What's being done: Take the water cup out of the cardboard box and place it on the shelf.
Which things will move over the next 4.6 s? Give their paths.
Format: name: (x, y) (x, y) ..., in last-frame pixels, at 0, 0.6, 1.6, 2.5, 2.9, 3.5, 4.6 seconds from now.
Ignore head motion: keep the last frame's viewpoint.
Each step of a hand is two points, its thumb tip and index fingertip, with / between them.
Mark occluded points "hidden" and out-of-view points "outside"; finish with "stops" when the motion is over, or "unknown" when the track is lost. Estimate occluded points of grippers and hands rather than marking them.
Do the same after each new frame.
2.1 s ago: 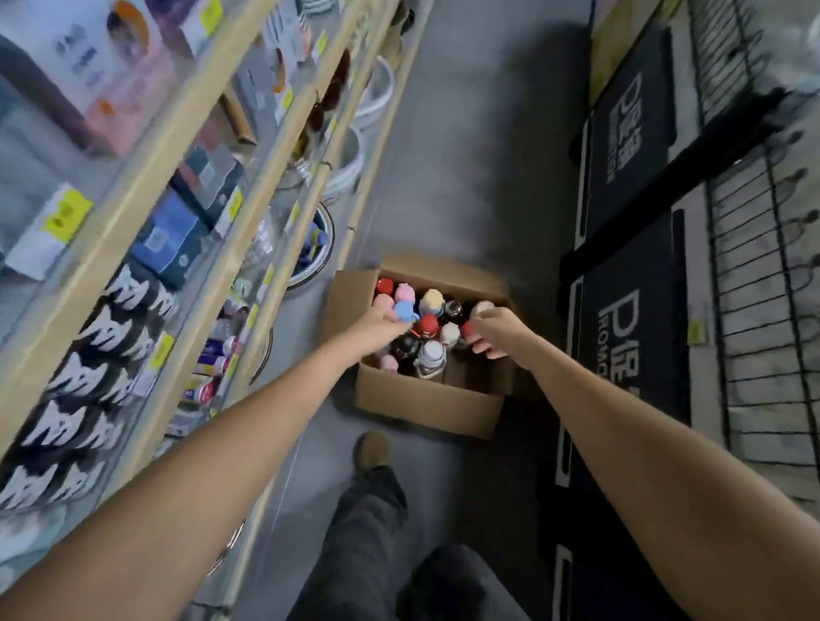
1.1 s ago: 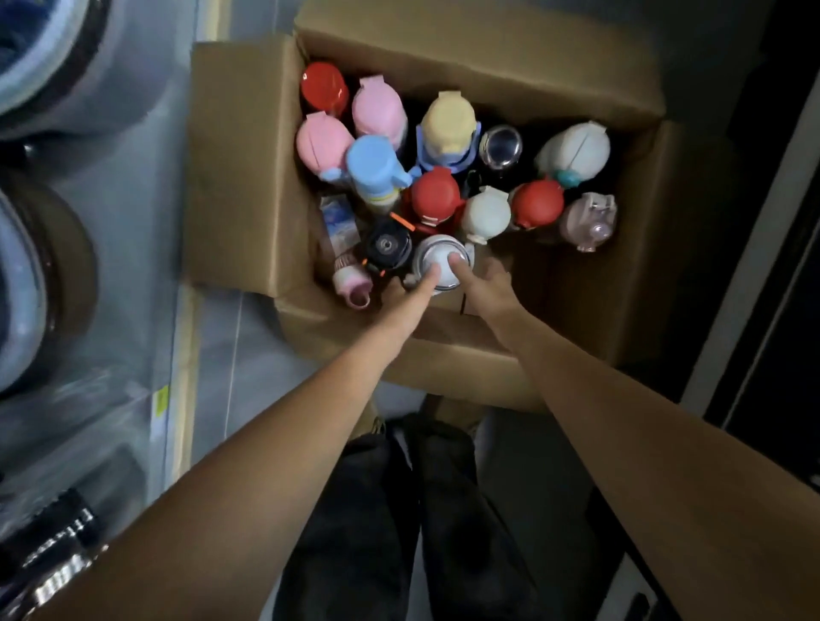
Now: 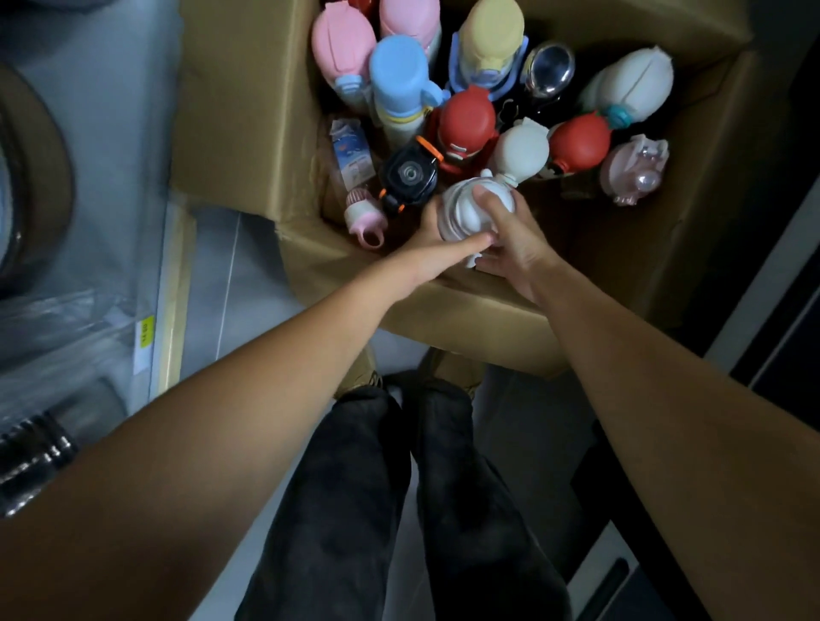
clear bottle with white lid and handle: (474, 213) (481, 235) hidden hidden hidden hidden hidden
left hand: (489, 238)/(456, 200) (383, 226)/(398, 198) unknown
right hand: (470, 193)/(477, 184) (478, 155)/(467, 144) unknown

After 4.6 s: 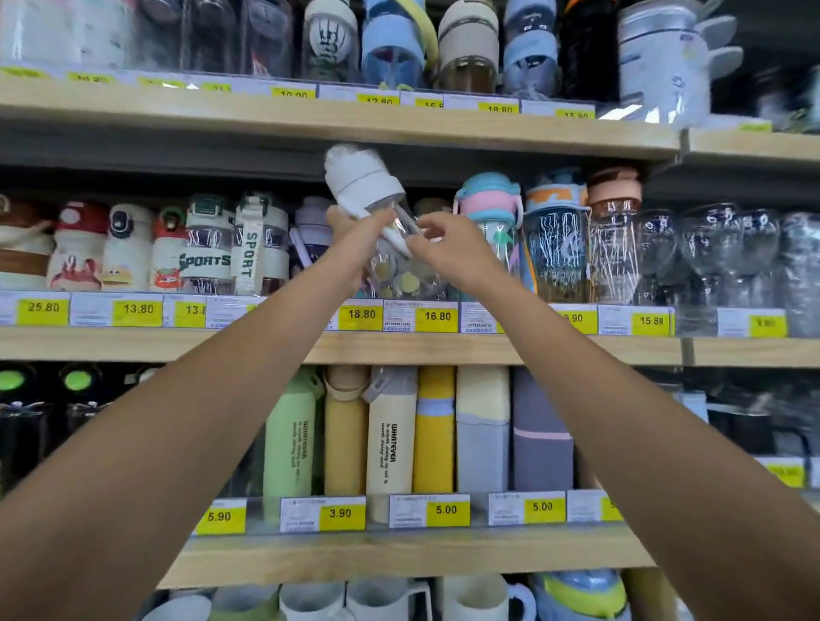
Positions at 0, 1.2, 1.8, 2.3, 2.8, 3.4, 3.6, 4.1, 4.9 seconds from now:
clear bottle with white lid and handle: (382, 225) (398, 238) (395, 234) (399, 236) (398, 236) (400, 237) (400, 237) hidden hidden
left hand: (393, 214)/(362, 214) (379, 237)/(386, 237) (393, 256)/(368, 227) (399, 256)/(368, 231) (401, 240)/(371, 235) (471, 286)/(426, 256) (597, 340)/(552, 310) outside unknown
right hand: (410, 236)/(409, 230) (404, 282)/(418, 249) (420, 263)/(423, 278) (411, 277)/(404, 270) (403, 274)/(395, 270) (497, 298)/(488, 288) (636, 343)/(619, 333) outside unknown

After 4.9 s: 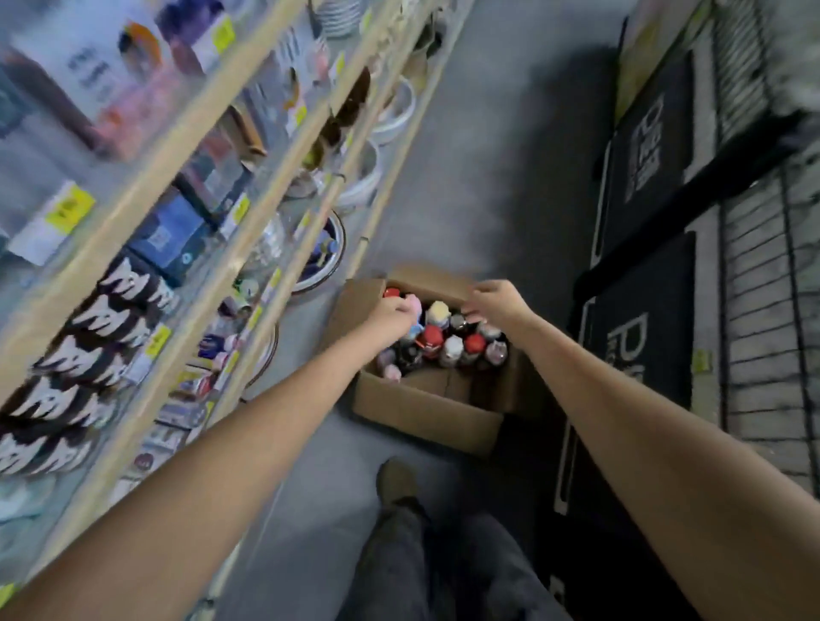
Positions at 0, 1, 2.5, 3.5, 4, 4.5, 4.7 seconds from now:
black and orange SPORT bottle: (409, 355) (409, 355) (429, 347) (320, 418) outside hidden hidden
left hand: (418, 321)/(421, 323) (455, 372)/(446, 363) (431, 360)/(419, 344) (299, 403)/(297, 405) unknown
right hand: (473, 300)/(465, 310) (480, 375)/(476, 372) (433, 340)/(434, 343) (266, 368)/(282, 395) unknown

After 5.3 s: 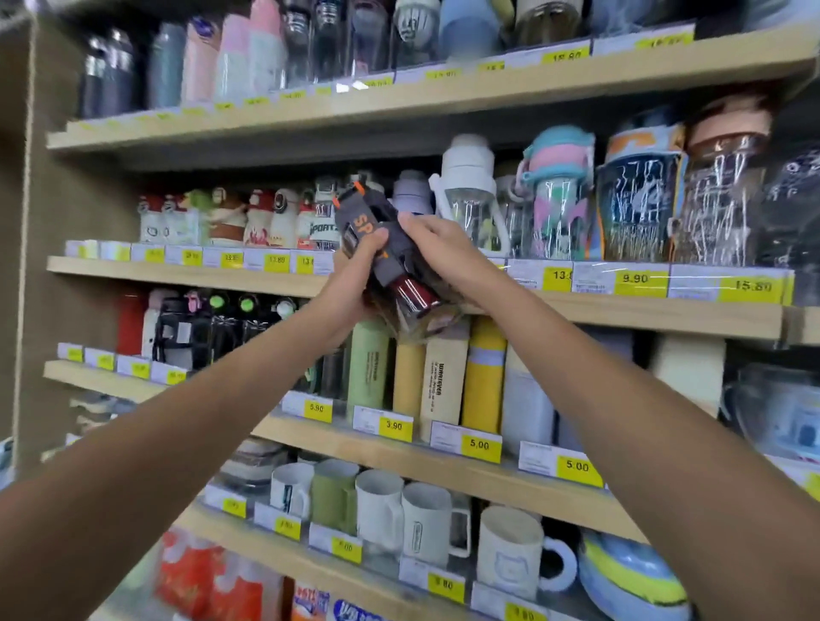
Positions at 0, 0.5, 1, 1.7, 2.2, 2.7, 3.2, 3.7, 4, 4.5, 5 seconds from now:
black and orange SPORT bottle: (393, 260) (385, 195) (387, 191) (420, 202) (427, 209) (425, 206) (414, 216) (414, 216) hidden hidden hidden
left hand: (388, 237)/(387, 241) (372, 165)/(378, 185) (397, 188)/(357, 183) (431, 210)/(397, 186) (434, 213)/(412, 196) (435, 211)/(411, 196) (411, 235)/(406, 207) (578, 439)/(593, 414) outside unknown
right hand: (397, 215)/(391, 245) (452, 213)/(451, 213) (447, 231)/(458, 229) (423, 222)/(442, 222) (429, 223)/(444, 222) (438, 226)/(443, 230) (442, 249)/(450, 225) (629, 459)/(635, 427) outside unknown

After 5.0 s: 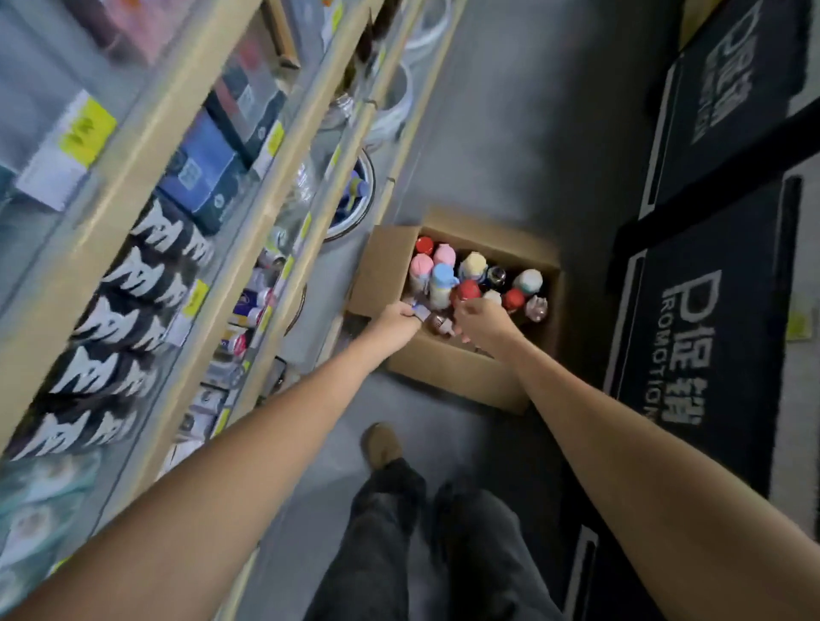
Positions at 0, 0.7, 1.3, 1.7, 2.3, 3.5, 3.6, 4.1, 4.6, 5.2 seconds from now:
clear bottle with pink loop lid: (429, 318) (429, 318) (422, 311) (431, 308) (418, 333) hidden hidden hidden hidden hidden
left hand: (420, 321)/(416, 325) (446, 316)/(436, 315) (439, 316)/(438, 321) (444, 315)/(448, 317) (430, 357)/(437, 312) unknown
right hand: (458, 316)/(452, 327) (461, 322)/(459, 323) (431, 330)/(441, 323) (441, 320)/(450, 319) (434, 334)/(444, 333) unknown

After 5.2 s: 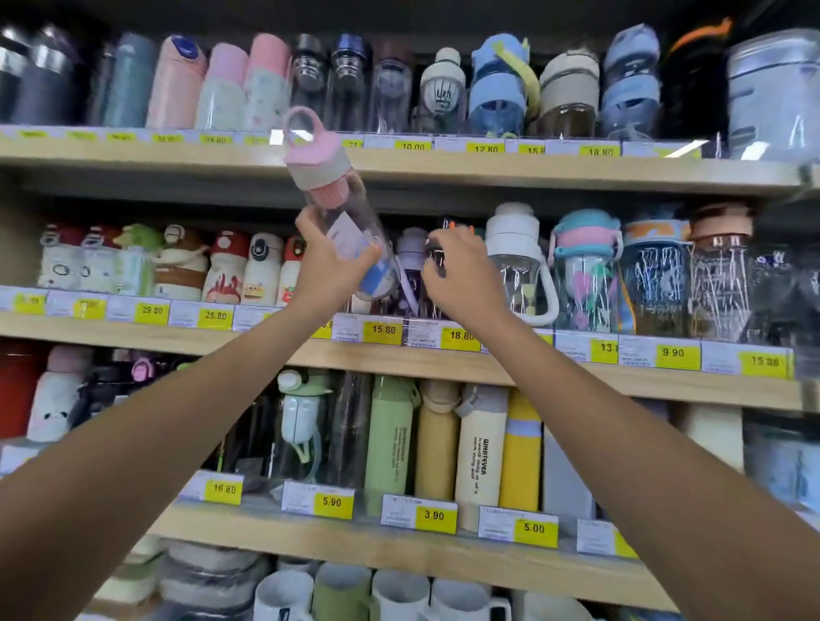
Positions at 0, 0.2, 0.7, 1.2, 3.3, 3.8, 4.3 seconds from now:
clear bottle with pink loop lid: (342, 215) (371, 233) (395, 251) (393, 257) hidden hidden hidden
left hand: (379, 243)/(320, 210) (396, 264)/(348, 222) (413, 294)/(381, 250) (414, 288)/(374, 251) unknown
right hand: (432, 259)/(432, 241) (442, 280)/(445, 263) (433, 304)/(436, 300) (435, 308)/(437, 305) unknown

